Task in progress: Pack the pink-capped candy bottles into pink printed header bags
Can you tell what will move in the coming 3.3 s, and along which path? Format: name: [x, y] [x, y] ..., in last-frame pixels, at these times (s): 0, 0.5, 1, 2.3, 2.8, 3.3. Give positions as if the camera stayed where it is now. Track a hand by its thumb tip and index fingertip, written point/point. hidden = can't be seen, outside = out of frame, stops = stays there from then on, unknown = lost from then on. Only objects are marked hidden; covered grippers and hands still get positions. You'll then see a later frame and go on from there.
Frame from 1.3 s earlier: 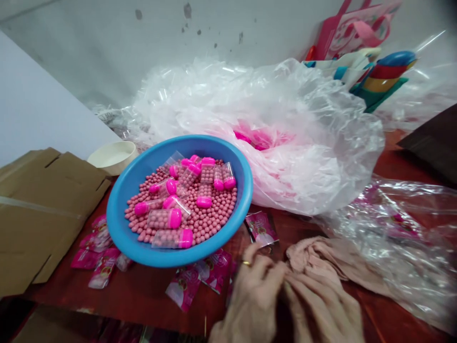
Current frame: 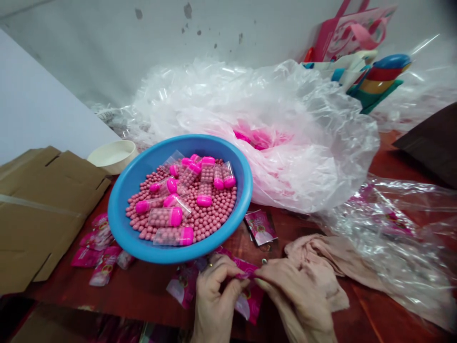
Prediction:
empty pink printed header bag: [241, 271] [252, 273] [246, 276] [178, 238] [154, 219] [146, 208]
pink-capped candy bottle: [228, 174] [228, 174] [228, 174] [228, 174] [223, 176] [195, 188]
left hand: [243, 276]/[245, 285] [259, 282]/[252, 274] [255, 269]/[240, 276] [195, 233]/[194, 229] [144, 198]/[145, 201] [142, 192]/[142, 198]
right hand: [265, 279]/[257, 273] [264, 285]/[256, 285] unknown

